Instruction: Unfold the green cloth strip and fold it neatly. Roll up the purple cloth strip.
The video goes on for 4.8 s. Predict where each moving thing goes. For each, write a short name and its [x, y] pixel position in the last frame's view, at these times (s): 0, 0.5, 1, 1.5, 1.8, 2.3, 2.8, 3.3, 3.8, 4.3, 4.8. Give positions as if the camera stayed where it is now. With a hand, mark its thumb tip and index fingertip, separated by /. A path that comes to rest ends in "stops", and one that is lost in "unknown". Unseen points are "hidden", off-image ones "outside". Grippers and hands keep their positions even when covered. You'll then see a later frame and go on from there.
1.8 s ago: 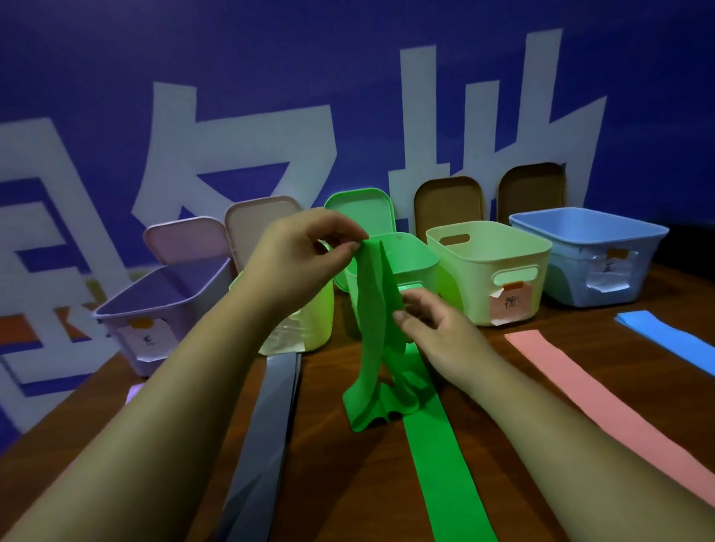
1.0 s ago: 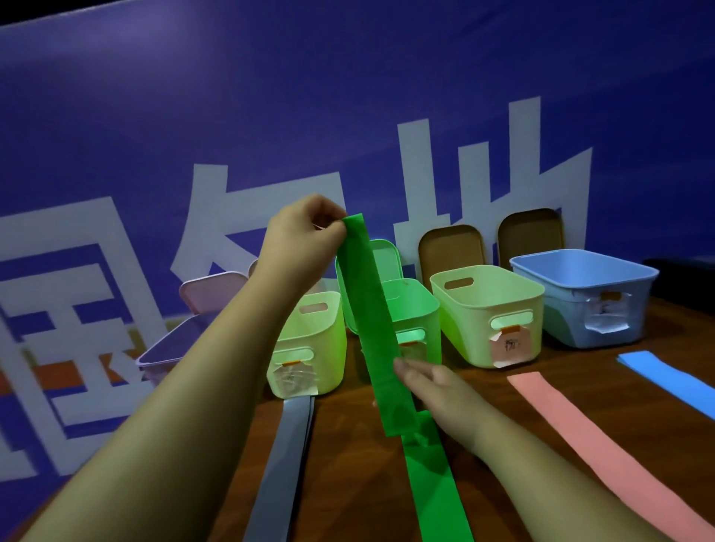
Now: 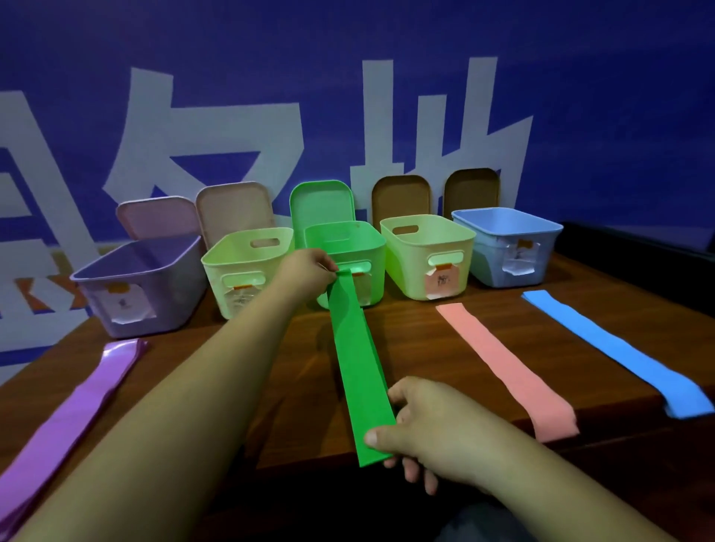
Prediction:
green cloth strip: [361, 369] [369, 389] [367, 388] [368, 389] [371, 386] [372, 329] stops
purple cloth strip: [65, 425] [65, 425] [65, 425] [65, 425] [65, 425] [67, 438] [69, 448] [62, 446] [79, 416] [71, 415] [64, 425]
left hand: [331, 274]/[334, 273] [338, 302]/[342, 304] [339, 305]/[344, 305] [341, 310]/[343, 309] [344, 308]/[345, 309] [217, 304]/[217, 312] [108, 346]/[105, 346] [112, 346]/[105, 337] [113, 357]/[117, 339] [112, 352]/[118, 345] [101, 359]/[110, 352]
right hand: [365, 431]/[379, 386] [373, 439]/[384, 387] [371, 435]/[382, 389] [373, 441]/[392, 398] [375, 399]/[395, 393] [229, 369]/[252, 382] [133, 353]/[148, 353] [126, 347]/[140, 341] [143, 321]/[143, 317] [112, 354]/[110, 344] [105, 386]/[101, 374]

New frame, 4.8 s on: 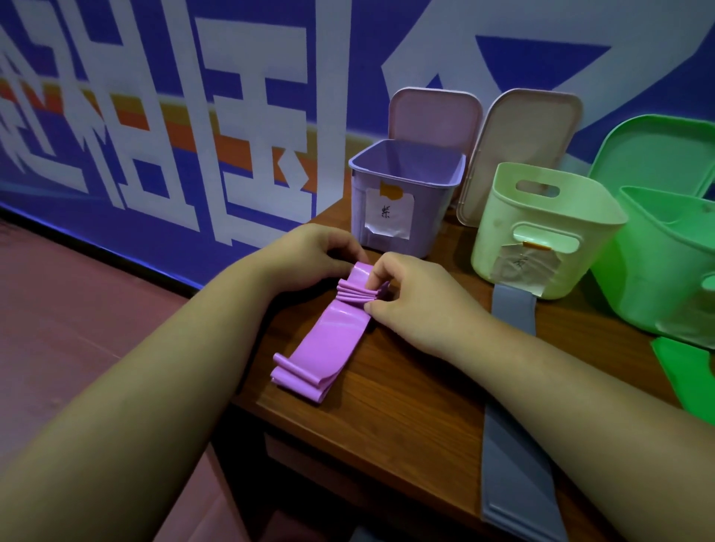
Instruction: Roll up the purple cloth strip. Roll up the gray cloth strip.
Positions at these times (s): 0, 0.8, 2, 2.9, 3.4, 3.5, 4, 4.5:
purple cloth strip: [332, 333] [340, 324] [339, 317] [362, 281] stops
gray cloth strip: [514, 430] [514, 430] [514, 430] [514, 430] [514, 430] [514, 430] [498, 400] [503, 399]
left hand: [357, 266]/[368, 262] [361, 272]/[371, 232] [343, 281]/[372, 271] [362, 258]/[372, 246] [355, 239]/[370, 238] [376, 234]/[396, 237] [503, 293]/[484, 300] [511, 299]/[511, 284]
right hand: [366, 303]/[369, 290] [371, 281]/[383, 286] [379, 324]/[361, 308] [384, 259]/[385, 273] [448, 271]/[443, 282] [486, 277]/[481, 292] [526, 308]/[535, 319] [530, 310]/[535, 317]

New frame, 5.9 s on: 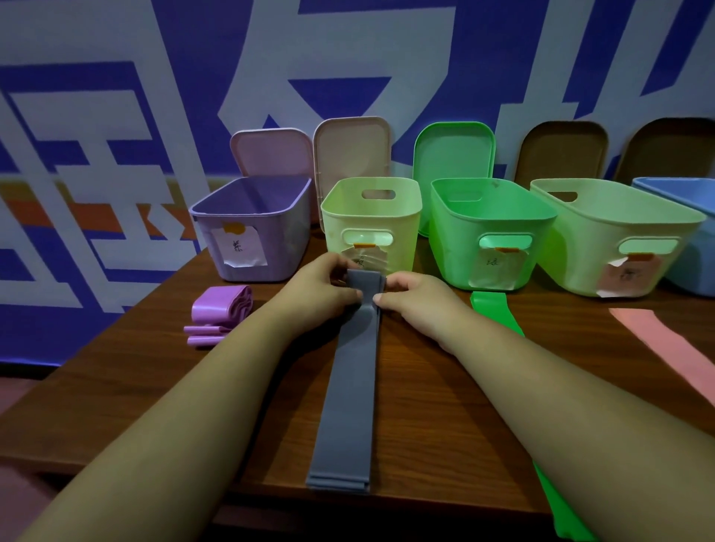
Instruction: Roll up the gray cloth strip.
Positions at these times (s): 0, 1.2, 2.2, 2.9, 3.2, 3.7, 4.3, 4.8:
gray cloth strip: [351, 380] [353, 378] [352, 379] [351, 378] [354, 349] [352, 330] [349, 355] [353, 360]
left hand: [361, 293]/[358, 269] [361, 322]/[364, 286] [350, 316]/[365, 305] [359, 325]/[365, 306] [351, 305]/[358, 276] [343, 333]/[360, 303] [332, 335]/[358, 318] [351, 329]/[361, 314]
right hand: [374, 296]/[375, 287] [368, 279]/[373, 280] [369, 349]/[361, 340] [374, 317]/[372, 310] [361, 318]/[366, 301] [368, 309]/[364, 291] [372, 361]/[356, 340] [379, 323]/[373, 311]

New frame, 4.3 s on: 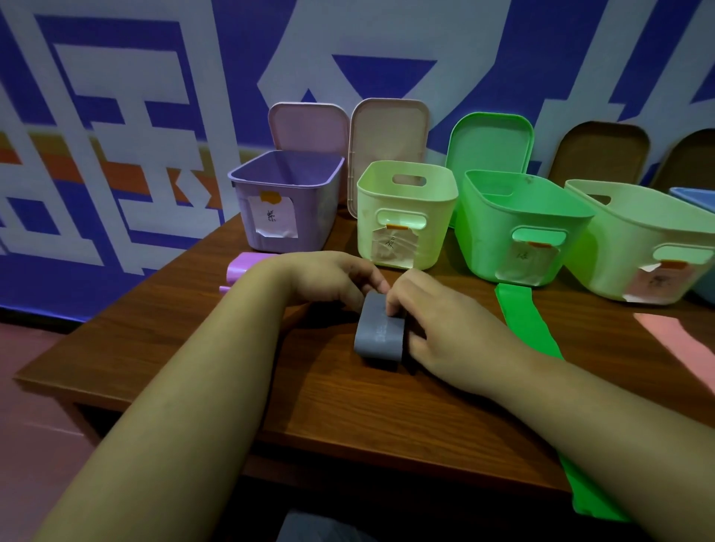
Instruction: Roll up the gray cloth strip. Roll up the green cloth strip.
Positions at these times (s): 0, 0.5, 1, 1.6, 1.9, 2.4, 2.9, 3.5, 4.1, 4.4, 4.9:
green cloth strip: [540, 341] [540, 341] [540, 341] [540, 341] [540, 341] [540, 341] [540, 341] [585, 400] [591, 399] [580, 371] [582, 382]
gray cloth strip: [380, 327] [384, 332] [390, 292] [387, 281] [388, 276] [400, 274] stops
left hand: [360, 309]/[385, 296] [381, 304]/[390, 292] [388, 267]/[383, 257] [387, 251]/[370, 258] [379, 234]/[368, 256] [405, 233]/[401, 238] [508, 285]/[483, 294] [508, 293]/[511, 285] [525, 315]/[524, 293] [504, 287]/[508, 279] [501, 301]/[505, 287]
right hand: [401, 337]/[389, 314] [411, 300]/[406, 288] [403, 264]/[404, 283] [402, 252]/[408, 279] [408, 248]/[406, 273] [473, 266]/[470, 281] [549, 286]/[544, 296] [536, 292]/[538, 278] [549, 282]/[549, 277] [553, 278]/[552, 275] [549, 314]/[553, 312]

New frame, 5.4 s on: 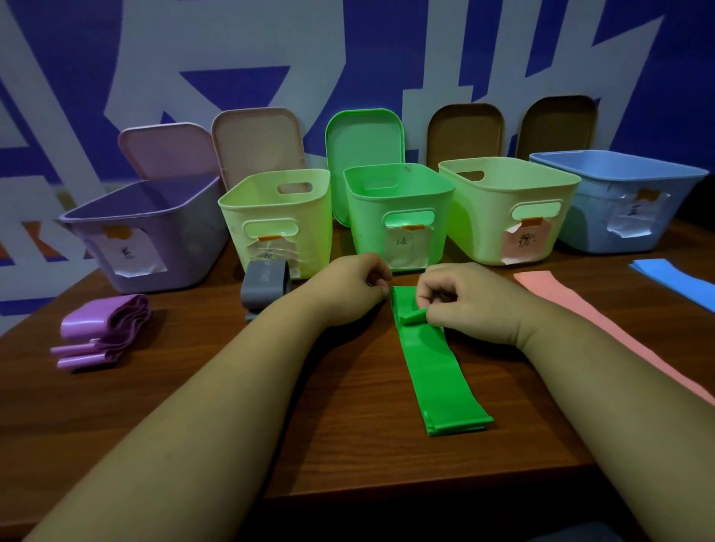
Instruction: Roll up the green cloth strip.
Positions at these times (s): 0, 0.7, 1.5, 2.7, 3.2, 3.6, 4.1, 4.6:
green cloth strip: [433, 363] [434, 359] [419, 315] [419, 324] [417, 322] [411, 299] stops
left hand: [386, 286]/[390, 278] [410, 287]/[404, 287] [412, 307]/[404, 268] [409, 290]/[401, 295] [404, 290]/[404, 292] [399, 269]/[393, 266] [384, 273]/[380, 288] [382, 278]/[380, 289]
right hand: [430, 315]/[429, 318] [440, 272]/[430, 282] [422, 254]/[424, 246] [432, 287]/[425, 290] [422, 292]/[417, 290] [419, 274]/[428, 281] [426, 274]/[446, 305] [428, 276]/[431, 305]

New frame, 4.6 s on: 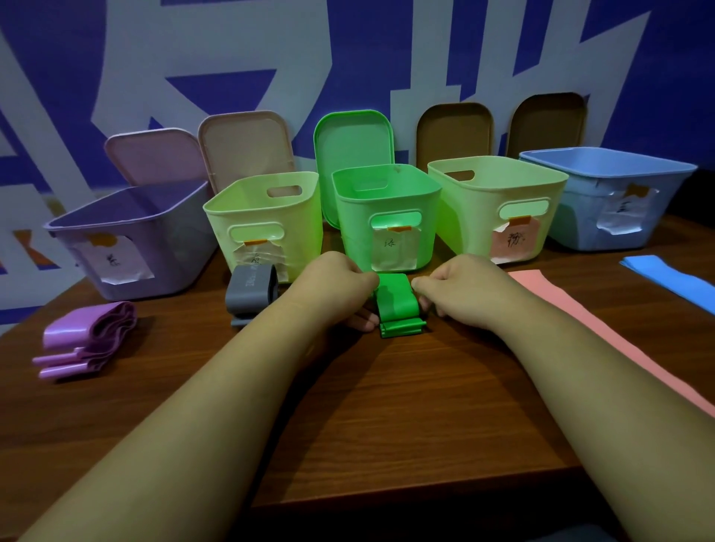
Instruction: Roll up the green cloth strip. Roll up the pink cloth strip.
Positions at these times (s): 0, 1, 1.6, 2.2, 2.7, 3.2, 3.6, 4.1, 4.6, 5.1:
pink cloth strip: [614, 341] [614, 341] [670, 355] [645, 330] [659, 341] [656, 342] [649, 343] [647, 336] [614, 299] [626, 303]
left hand: [369, 281]/[367, 292] [537, 279]/[503, 264] [524, 266]/[525, 260] [521, 264]/[523, 264] [523, 282]/[524, 274] [520, 281]/[523, 274] [544, 283]/[531, 280] [569, 287]/[544, 268] [542, 281]/[530, 261] [542, 298]/[537, 279]
right hand: [415, 278]/[418, 308] [562, 266]/[558, 274] [546, 268]/[532, 259] [560, 250]/[550, 245] [569, 286]/[563, 285] [579, 301]/[568, 305] [571, 272]/[566, 277] [557, 290]/[557, 278] [564, 267]/[566, 253] [571, 291]/[572, 281]

